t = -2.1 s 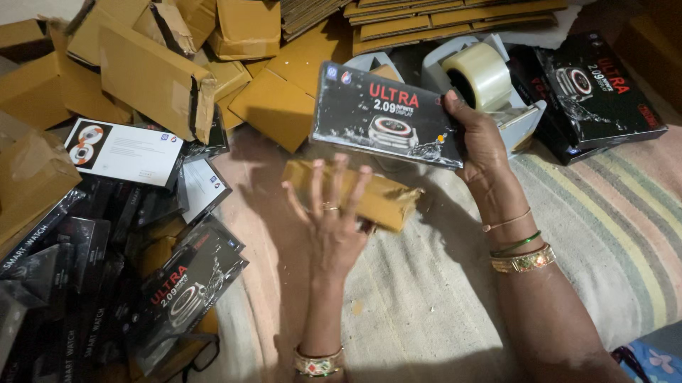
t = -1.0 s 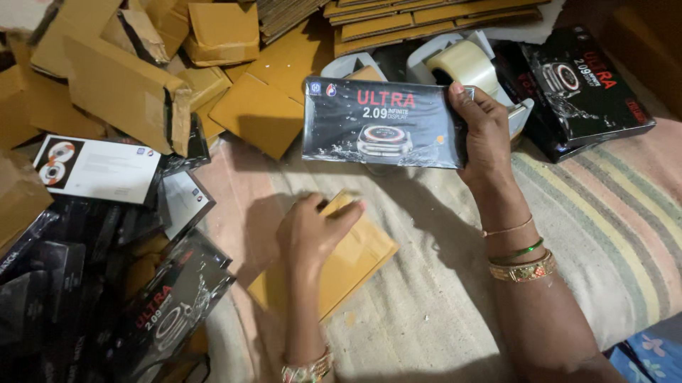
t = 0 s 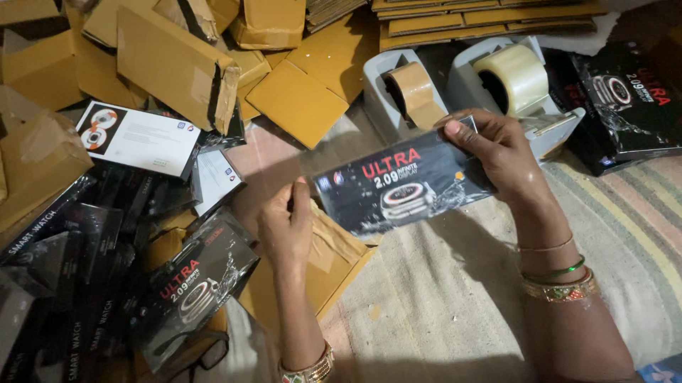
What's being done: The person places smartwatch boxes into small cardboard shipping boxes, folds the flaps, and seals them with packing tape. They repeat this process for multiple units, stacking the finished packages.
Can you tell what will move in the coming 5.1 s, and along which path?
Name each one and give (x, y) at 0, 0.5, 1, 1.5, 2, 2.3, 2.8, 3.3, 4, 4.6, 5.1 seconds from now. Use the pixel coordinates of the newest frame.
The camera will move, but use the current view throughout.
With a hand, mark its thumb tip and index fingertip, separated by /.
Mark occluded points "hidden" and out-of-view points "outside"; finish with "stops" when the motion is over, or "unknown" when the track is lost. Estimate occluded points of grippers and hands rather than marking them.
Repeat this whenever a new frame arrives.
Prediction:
black ULTRA smartwatch box: (403, 181) (383, 222) (341, 221) (350, 209) (403, 160) (381, 177) (353, 180) (391, 166) (398, 146) (353, 174) (354, 180)
small brown cardboard shipping box: (309, 266) (317, 272) (306, 265) (309, 262) (370, 222) (340, 230) (329, 233) (363, 233) (353, 211) (340, 216) (339, 213)
left hand: (301, 181)/(308, 196) (347, 181)/(346, 196) (296, 178)/(305, 185) (321, 188)/(313, 216) (370, 142)/(365, 163) (350, 152)/(346, 172) (326, 150)/(328, 164) (402, 245)/(351, 141) (413, 219)/(361, 112) (340, 171)/(306, 133) (304, 159)/(312, 157)
right hand: (450, 127)/(440, 131) (395, 175)/(397, 153) (357, 213)/(344, 208) (354, 213)/(352, 196) (417, 157)/(407, 143) (388, 175)/(385, 166) (366, 194)/(358, 173) (406, 155)/(405, 138) (411, 148)/(408, 139) (379, 179)/(357, 164) (400, 156)/(393, 142)

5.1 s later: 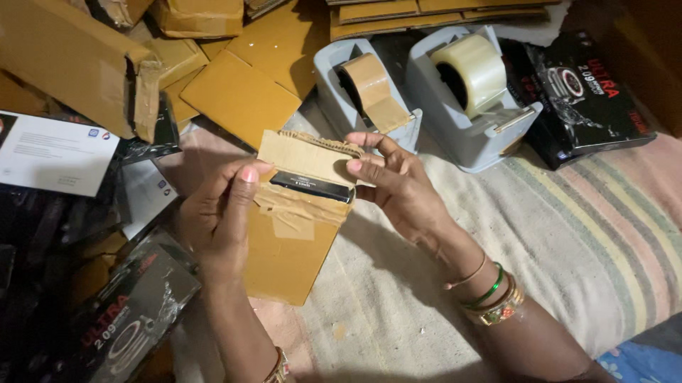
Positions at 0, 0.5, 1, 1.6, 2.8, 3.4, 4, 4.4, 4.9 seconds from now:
black ULTRA smartwatch box: (310, 187) (299, 180) hidden hidden hidden hidden hidden hidden (285, 197)
small brown cardboard shipping box: (295, 226) (291, 232) (292, 235) (292, 235) (295, 232) (278, 226) (278, 226) (298, 231) (287, 251)
piece of brown packing tape: hidden hidden hidden hidden hidden hidden (393, 132) (405, 153) (400, 145)
left hand: (250, 168)/(259, 165) (261, 174)/(263, 147) (279, 179)/(273, 167) (298, 175)/(277, 167) (326, 161)/(306, 154) (375, 160)/(370, 94) (363, 155)/(370, 103) (318, 187)/(310, 147) (283, 230)/(243, 156)
right hand: (359, 159)/(351, 142) (339, 195)/(324, 166) (335, 206)/(328, 181) (332, 199)/(327, 185) (376, 151)/(374, 145) (388, 104)/(390, 108) (387, 137)/(394, 140) (407, 155)/(417, 154) (407, 145)/(409, 141)

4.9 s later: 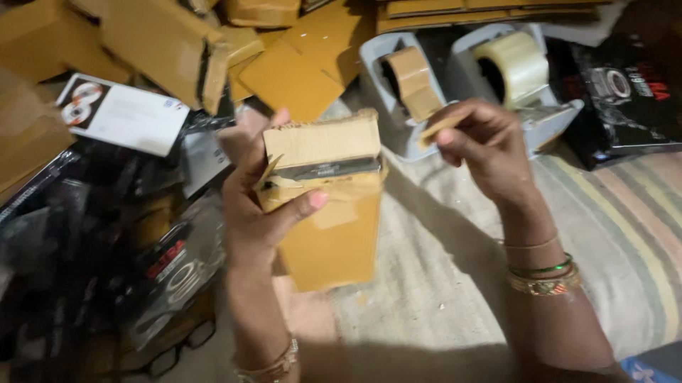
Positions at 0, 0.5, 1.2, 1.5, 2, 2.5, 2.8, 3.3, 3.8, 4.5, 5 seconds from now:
small brown cardboard shipping box: (325, 211) (355, 219) (354, 230) (357, 227) (363, 222) (367, 214) (365, 213) (360, 215) (362, 212) (323, 147) (338, 182)
piece of brown packing tape: (435, 132) (398, 167) (363, 168) (349, 168) (354, 168) (357, 166) (357, 164) (350, 160) (352, 165) (373, 96) hidden
left hand: (320, 197)/(292, 130) (340, 174)/(325, 156) (364, 188)/(343, 182) (347, 174)/(334, 164) (335, 168)/(313, 139) (349, 180)/(333, 164) (337, 185)/(328, 164) (340, 174)/(324, 164) (322, 176)/(315, 141) (273, 159)/(280, 157) (290, 170)/(280, 172)
right hand: (442, 132)/(443, 129) (404, 155)/(406, 147) (359, 181)/(357, 154) (363, 180)/(382, 116) (361, 176)/(349, 156) (373, 172)/(368, 155) (369, 168)/(365, 142) (357, 169)/(352, 148) (367, 153)/(353, 143) (399, 113)/(398, 97) (376, 139)/(384, 137)

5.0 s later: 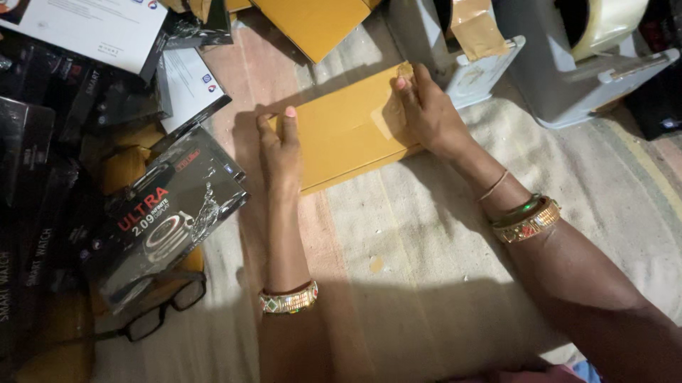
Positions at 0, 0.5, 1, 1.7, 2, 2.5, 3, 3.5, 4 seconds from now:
small brown cardboard shipping box: (350, 130) (354, 123) (358, 118) outside hidden hidden hidden hidden hidden
small brown cardboard shipping box with torn flap: outside outside outside outside outside outside outside outside (304, 13)
left hand: (289, 111)/(276, 112) (291, 101)/(260, 100) (286, 97)/(283, 97) (296, 98)/(310, 99) (318, 96)/(325, 100) (315, 93)/(321, 94) (318, 102)/(323, 103) (308, 104)/(313, 105) (289, 102)/(299, 98)
right hand: (398, 81)/(405, 80) (401, 70)/(407, 69) (404, 66)/(406, 48) outside outside (330, 132)/(317, 123) (368, 92)/(361, 84) outside (421, 12)/(422, 12)

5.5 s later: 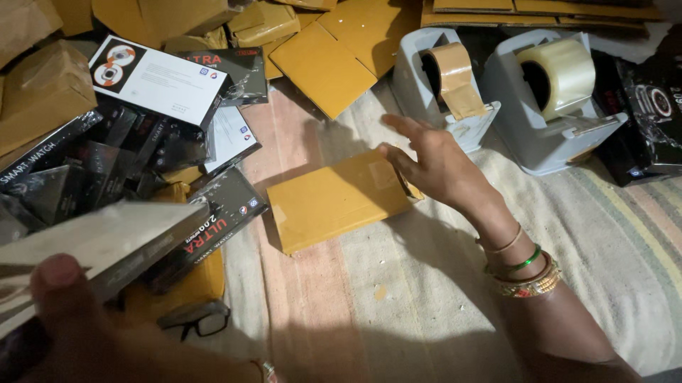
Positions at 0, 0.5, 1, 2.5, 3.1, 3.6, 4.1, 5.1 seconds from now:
small brown cardboard shipping box with torn flap: (339, 199) (347, 201) (347, 201) (340, 202) (354, 191) (345, 180) (345, 178) (337, 180)
black ULTRA smartwatch box: (91, 255) (334, 145) (354, 134) (508, 102) (499, 144) (376, 142) (372, 163) hidden
left hand: (134, 259)/outside (306, 159)/(225, 119) (273, 150)/(268, 123) (402, 210)/(357, 141) (424, 216)/(382, 116) (407, 193)/(336, 103) (399, 193)/(346, 117) (409, 184)/(331, 102)
right hand: (384, 152)/(386, 120) (395, 132)/(380, 100) (399, 155)/(402, 107) (628, 65)/(605, 80) (536, 88)/(555, 67) (375, 155)/(379, 116) (374, 156)/(372, 130) (377, 160)/(370, 136)

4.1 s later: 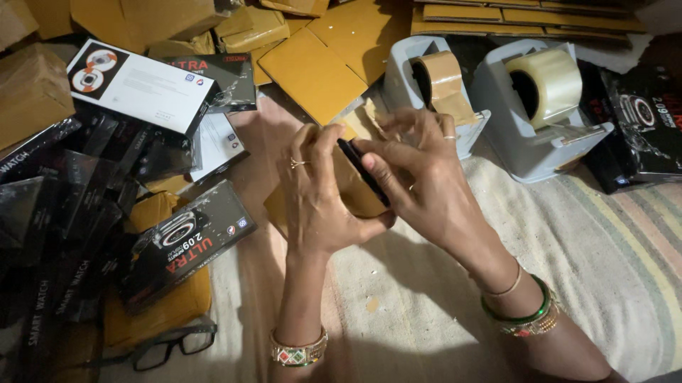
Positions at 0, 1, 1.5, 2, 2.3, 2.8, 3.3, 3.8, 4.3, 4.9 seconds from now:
small brown cardboard shipping box with torn flap: (336, 189) (328, 191) (320, 191) (315, 197) (306, 205) (304, 204) (303, 206) (303, 207) (302, 210) (325, 203)
left hand: (390, 202)/(337, 125) (400, 193)/(321, 110) (365, 181)/(337, 132) (373, 180)/(365, 138) (359, 198)/(353, 154) (360, 200)/(348, 152) (359, 201)/(347, 151) (357, 197)/(346, 142) (366, 209)/(323, 147) (358, 235)/(296, 173)
right hand: (366, 165)/(363, 139) (369, 169)/(361, 144) (352, 186)/(342, 146) (372, 166)/(380, 163) (372, 179)/(375, 175) (371, 179)/(373, 175) (355, 172)/(354, 163) (351, 169)/(351, 157) (345, 171)/(340, 139) (366, 183)/(358, 167)

